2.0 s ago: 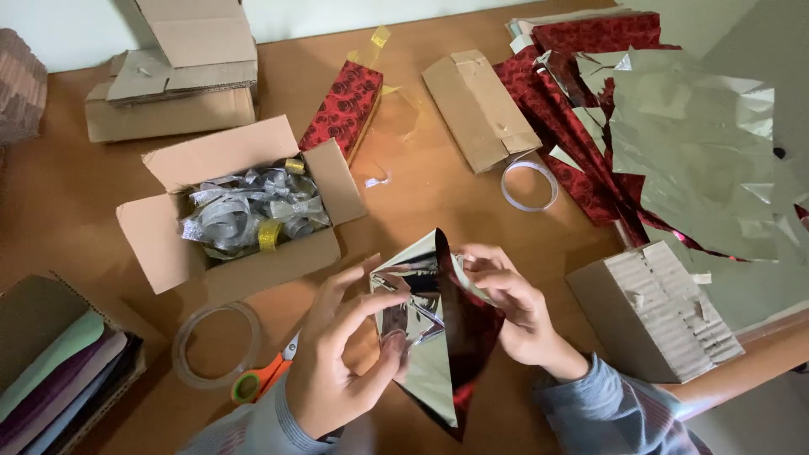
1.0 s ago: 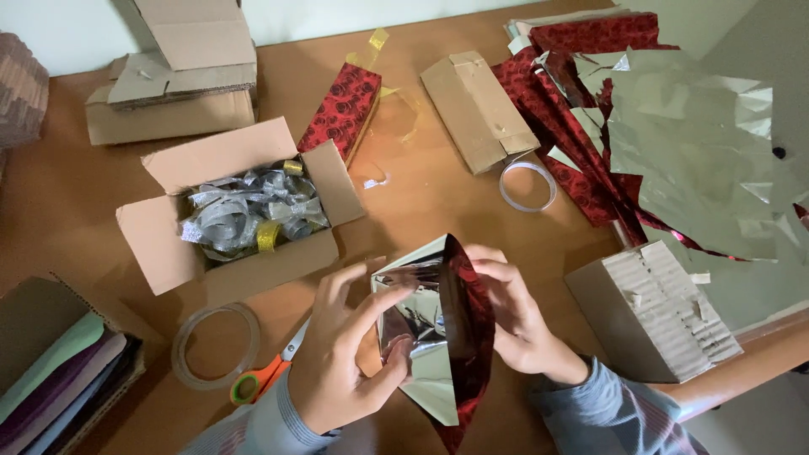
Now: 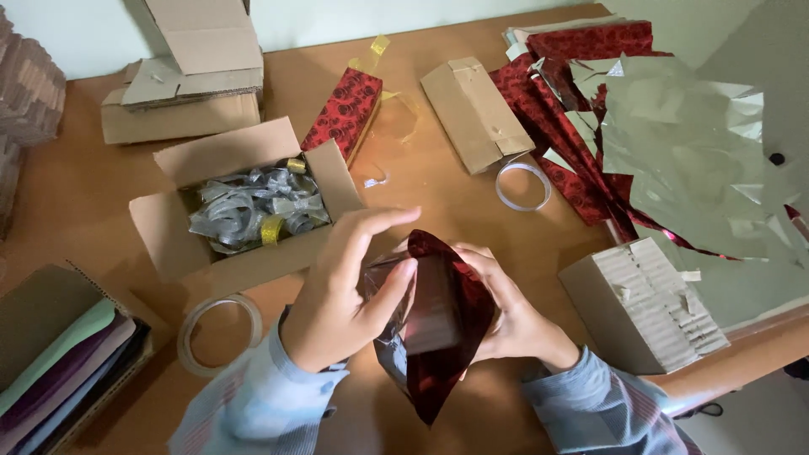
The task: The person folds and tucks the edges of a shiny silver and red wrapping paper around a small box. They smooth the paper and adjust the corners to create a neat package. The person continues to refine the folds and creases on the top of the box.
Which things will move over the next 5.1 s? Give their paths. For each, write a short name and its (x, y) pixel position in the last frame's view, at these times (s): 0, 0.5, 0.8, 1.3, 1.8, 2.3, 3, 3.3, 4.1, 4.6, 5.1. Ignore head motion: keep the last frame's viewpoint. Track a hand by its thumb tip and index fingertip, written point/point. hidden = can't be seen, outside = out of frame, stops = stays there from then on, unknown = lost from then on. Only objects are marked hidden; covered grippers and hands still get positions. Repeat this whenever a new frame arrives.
small box wrapped in silver and red foil paper: (430, 316) (432, 323) (428, 311) (422, 314) (424, 313) (415, 287) (408, 267) (409, 268) (409, 267) (416, 307) (418, 323)
left hand: (407, 258)/(412, 215) (440, 243)/(442, 208) (414, 260)/(400, 194) (354, 309)/(341, 291) (384, 304)/(369, 276) (368, 325)/(335, 246) (385, 314)/(322, 254) (388, 318)/(339, 255) (383, 320)/(364, 293) (362, 358)/(391, 326) (397, 340)/(387, 329)
right hand: (461, 376)/(456, 252) (456, 372)/(454, 252) (457, 367)/(456, 249) (485, 329)/(461, 256) (472, 305)/(462, 257) (442, 335)/(453, 256) (458, 283)/(465, 280) (444, 320)/(445, 318) (450, 335)/(452, 279) (448, 350)/(454, 307) (490, 367)/(458, 325)

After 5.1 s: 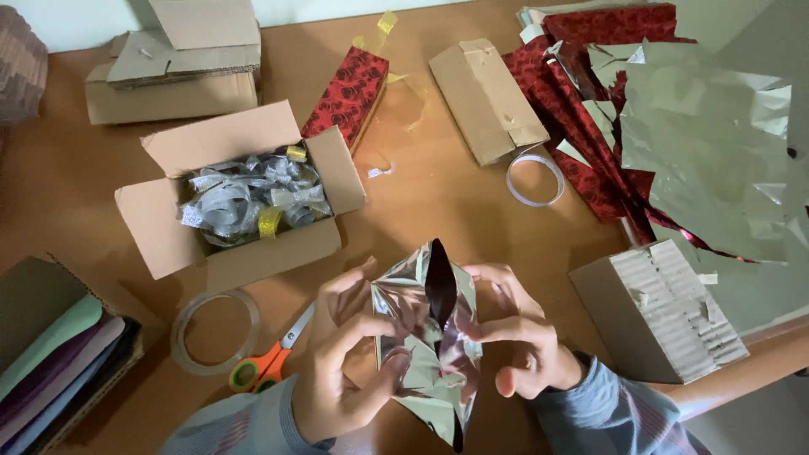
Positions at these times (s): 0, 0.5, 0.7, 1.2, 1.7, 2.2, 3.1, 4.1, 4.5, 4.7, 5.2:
small box wrapped in silver and red foil paper: (427, 336) (432, 346) (432, 346) (431, 352) (435, 355) (436, 344) (444, 348) (430, 349) (428, 336) (429, 337) (429, 343)
left hand: (404, 354)/(394, 342) (411, 372)/(417, 314) (412, 373)/(423, 314) (409, 374)/(424, 314) (420, 381)/(438, 304) (418, 375)/(423, 304) (432, 262)/(422, 281) (397, 359)/(395, 338) (404, 355)/(393, 329) (403, 354)/(397, 325) (408, 359)/(403, 329)
right hand: (507, 388)/(471, 339) (492, 367)/(468, 347) (489, 370)/(462, 351) (475, 369)/(441, 356) (467, 357)/(426, 354) (455, 358)/(426, 347) (456, 362)/(428, 347) (462, 353)/(448, 314) (474, 327)/(470, 317) (465, 327)/(460, 320) (441, 345)/(430, 319)

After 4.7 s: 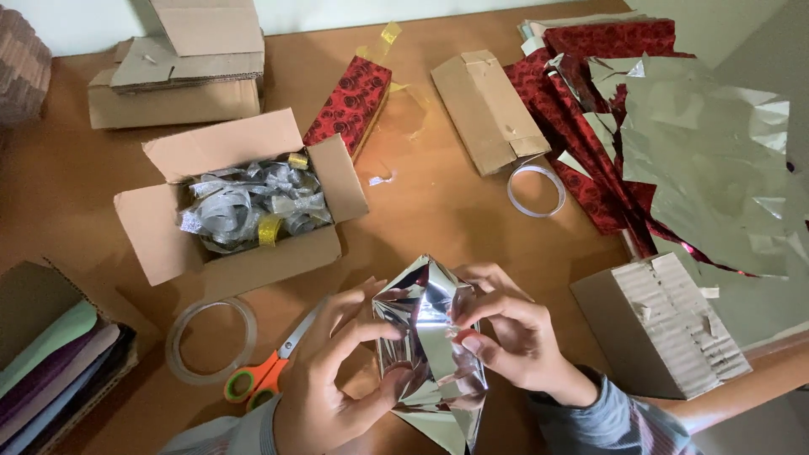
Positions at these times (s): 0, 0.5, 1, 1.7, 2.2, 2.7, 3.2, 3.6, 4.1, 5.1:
left hand: (403, 366)/(397, 336) (408, 370)/(403, 339) (410, 386)/(434, 375) (425, 402)/(413, 391) (419, 385)/(410, 392) (419, 386)/(414, 393) (416, 386)/(409, 390) (419, 428)/(408, 360) (396, 373)/(393, 342) (406, 379)/(399, 335)
right hand: (466, 338)/(462, 331) (442, 357)/(431, 330) (433, 371)/(425, 328) (435, 370)/(427, 332) (440, 365)/(426, 324) (454, 362)/(428, 329) (484, 432)/(435, 325) (490, 393)/(431, 318) (497, 315)/(493, 298) (450, 358)/(453, 333)

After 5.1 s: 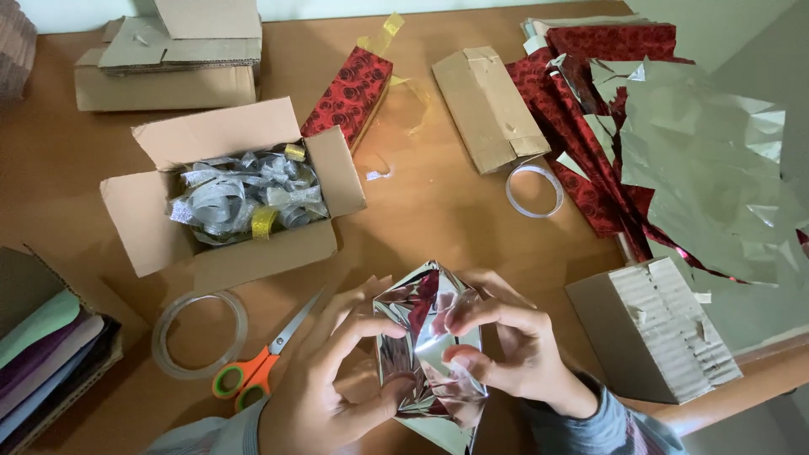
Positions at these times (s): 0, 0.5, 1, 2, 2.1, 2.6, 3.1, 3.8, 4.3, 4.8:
small box wrapped in silver and red foil paper: (430, 350) (429, 352) (429, 352) (428, 357) (428, 358) (429, 360) (431, 363) (429, 350) (428, 347) (426, 331)
left hand: (404, 379)/(399, 334) (405, 376)/(401, 334) (410, 379)/(400, 336) (410, 391)/(411, 323) (406, 392)/(411, 325) (414, 389)/(418, 358) outside/(427, 401) (419, 398)/(410, 400) (395, 388)/(394, 346) (388, 355)/(384, 298)
right hand: (450, 358)/(454, 333) (441, 358)/(445, 332) (481, 334)/(484, 326) (448, 359)/(431, 326) (446, 360)/(428, 324) (448, 368)/(431, 328) (444, 378)/(428, 332) (457, 376)/(431, 339) (461, 357)/(431, 323) (481, 327)/(459, 309)

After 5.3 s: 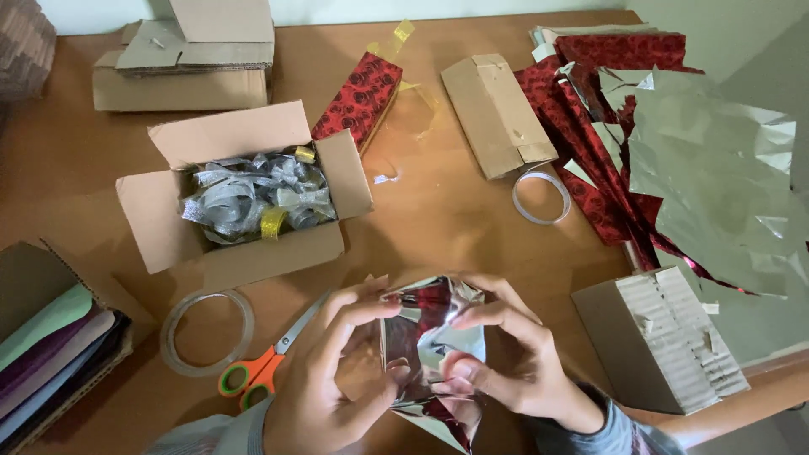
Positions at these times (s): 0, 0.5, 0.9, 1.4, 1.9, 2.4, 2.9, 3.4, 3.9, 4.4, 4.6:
small box wrapped in silver and red foil paper: (434, 350) (432, 353) (433, 354) (433, 352) (431, 356) (432, 366) (431, 368) (432, 368) (436, 372) (431, 357) (431, 356)
left hand: (403, 364)/(399, 311) (405, 367)/(394, 313) (413, 374)/(397, 314) (411, 374)/(410, 328) (417, 379)/(414, 334) (414, 379)/(416, 323) (418, 380)/(424, 346) (417, 378)/(424, 353) outside/(449, 392) (429, 402)/(416, 409) (430, 403)/(419, 393)
right hand: (456, 364)/(457, 328) (451, 360)/(447, 333) (458, 363)/(449, 332) (473, 341)/(482, 334) (454, 351)/(458, 337) (450, 359)/(449, 325) (446, 360)/(444, 319) (449, 361)/(448, 320) (447, 361)/(449, 319) (441, 368)/(432, 328) (443, 367)/(432, 324)

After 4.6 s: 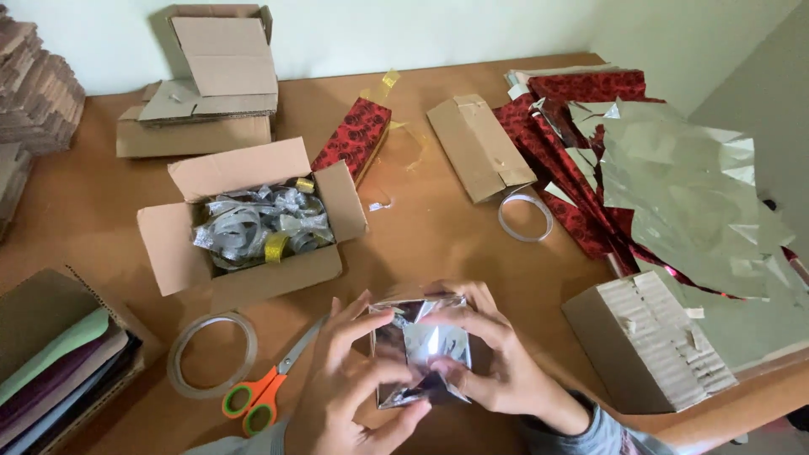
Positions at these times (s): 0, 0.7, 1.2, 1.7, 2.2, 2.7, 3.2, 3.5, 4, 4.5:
left hand: (423, 396)/(412, 386) (397, 371)/(401, 347) (398, 420)/(417, 382) (405, 413)/(419, 390) (409, 402)/(410, 388) (414, 406)/(408, 393) (413, 401)/(401, 386) (413, 403)/(415, 385) (412, 401)/(412, 384) (410, 384)/(408, 375)
right hand: (434, 362)/(422, 322) (429, 360)/(428, 330) (430, 360)/(428, 327) (422, 362)/(427, 340) (439, 364)/(428, 326) (438, 351)/(436, 338) (430, 350)/(433, 336) (434, 353)/(433, 338) (438, 354)/(436, 339) (444, 400)/(445, 368)

